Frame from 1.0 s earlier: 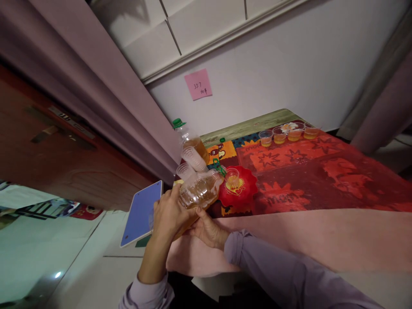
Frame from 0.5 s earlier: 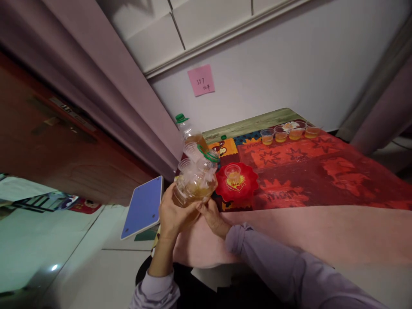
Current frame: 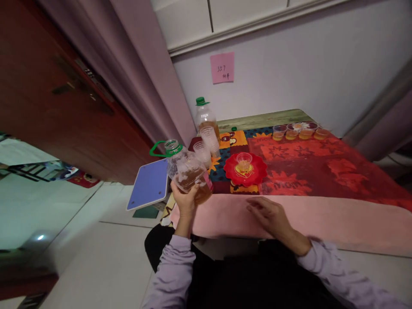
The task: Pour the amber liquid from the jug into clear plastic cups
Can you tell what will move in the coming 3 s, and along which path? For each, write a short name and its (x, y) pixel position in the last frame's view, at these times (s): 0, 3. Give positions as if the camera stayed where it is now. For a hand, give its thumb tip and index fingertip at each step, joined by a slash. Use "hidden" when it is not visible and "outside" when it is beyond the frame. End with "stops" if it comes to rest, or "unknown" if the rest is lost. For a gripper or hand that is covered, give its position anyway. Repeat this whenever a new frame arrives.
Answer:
right hand: (249, 206)/(247, 202) (277, 185)/(276, 183)

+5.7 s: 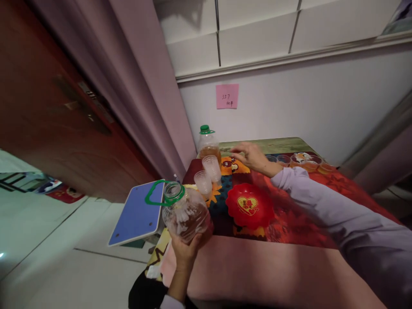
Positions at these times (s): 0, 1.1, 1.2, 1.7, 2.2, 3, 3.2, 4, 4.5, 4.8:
open plastic jug with green handle: hidden hidden (190, 212) (191, 209) (198, 208) (209, 206) (210, 209) (214, 208) stops
clear plastic cup: hidden (200, 175) (207, 170) (249, 198) stops
right hand: (232, 154)/(230, 153) (204, 179)/(204, 178) (210, 176)/(210, 176) (254, 201)/(252, 202) (227, 211)/(226, 203) (208, 235)/(210, 212) (208, 238)/(205, 217) (212, 230)/(208, 218) stops

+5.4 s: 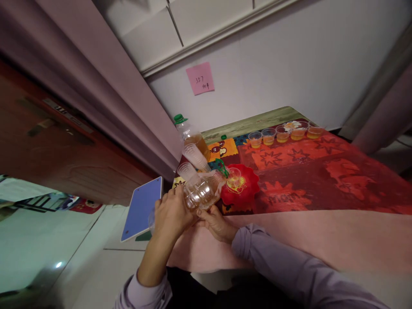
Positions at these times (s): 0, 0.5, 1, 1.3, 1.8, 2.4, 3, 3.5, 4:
open plastic jug with green handle: (199, 192) (198, 193) (198, 193) (198, 193) (199, 192) (198, 192) (192, 191) (169, 210) (172, 207)
left hand: (194, 210)/(186, 193) (195, 210)/(185, 192) (194, 211)/(184, 193) (195, 211)/(185, 194) (195, 210)/(184, 192) (194, 210)/(185, 192) (195, 210)/(178, 190) (182, 219)/(163, 212) (188, 222)/(162, 215)
right hand: (195, 211)/(194, 203) (194, 212)/(193, 204) (195, 212)/(194, 204) (195, 212)/(194, 204) (195, 212)/(193, 203) (195, 212)/(193, 204) (194, 214)/(196, 198) (196, 211)/(198, 209) (199, 212)/(202, 213)

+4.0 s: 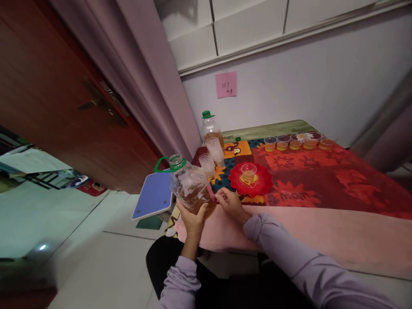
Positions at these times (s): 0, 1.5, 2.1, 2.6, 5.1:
open plastic jug with green handle: (192, 188) (188, 190) (186, 192) (186, 194) hidden
clear plastic cup: (248, 173) (246, 168) (255, 142) (256, 143) hidden
left hand: (205, 202)/(181, 194) (205, 201)/(183, 195) (202, 202)/(192, 200) (203, 204)/(190, 200) unknown
right hand: (215, 196)/(216, 198) (244, 168)/(243, 160) (252, 141)/(255, 133) (253, 144)/(256, 139) (228, 134)/(229, 135)

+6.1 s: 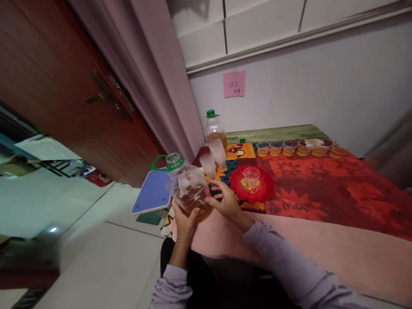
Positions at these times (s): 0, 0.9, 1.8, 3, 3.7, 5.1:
open plastic jug with green handle: (189, 189) (207, 184) (215, 181) (217, 179) (218, 179) (220, 178)
left hand: (199, 207)/(181, 193) (214, 200)/(190, 182) (211, 198)/(200, 175) (215, 192)/(204, 174) (216, 192)/(205, 174) (218, 189)/(209, 176)
right hand: (203, 199)/(207, 183) (208, 205)/(205, 191) (216, 197)/(209, 191) (220, 195)/(213, 189) (220, 194)/(212, 189) (223, 192)/(214, 187)

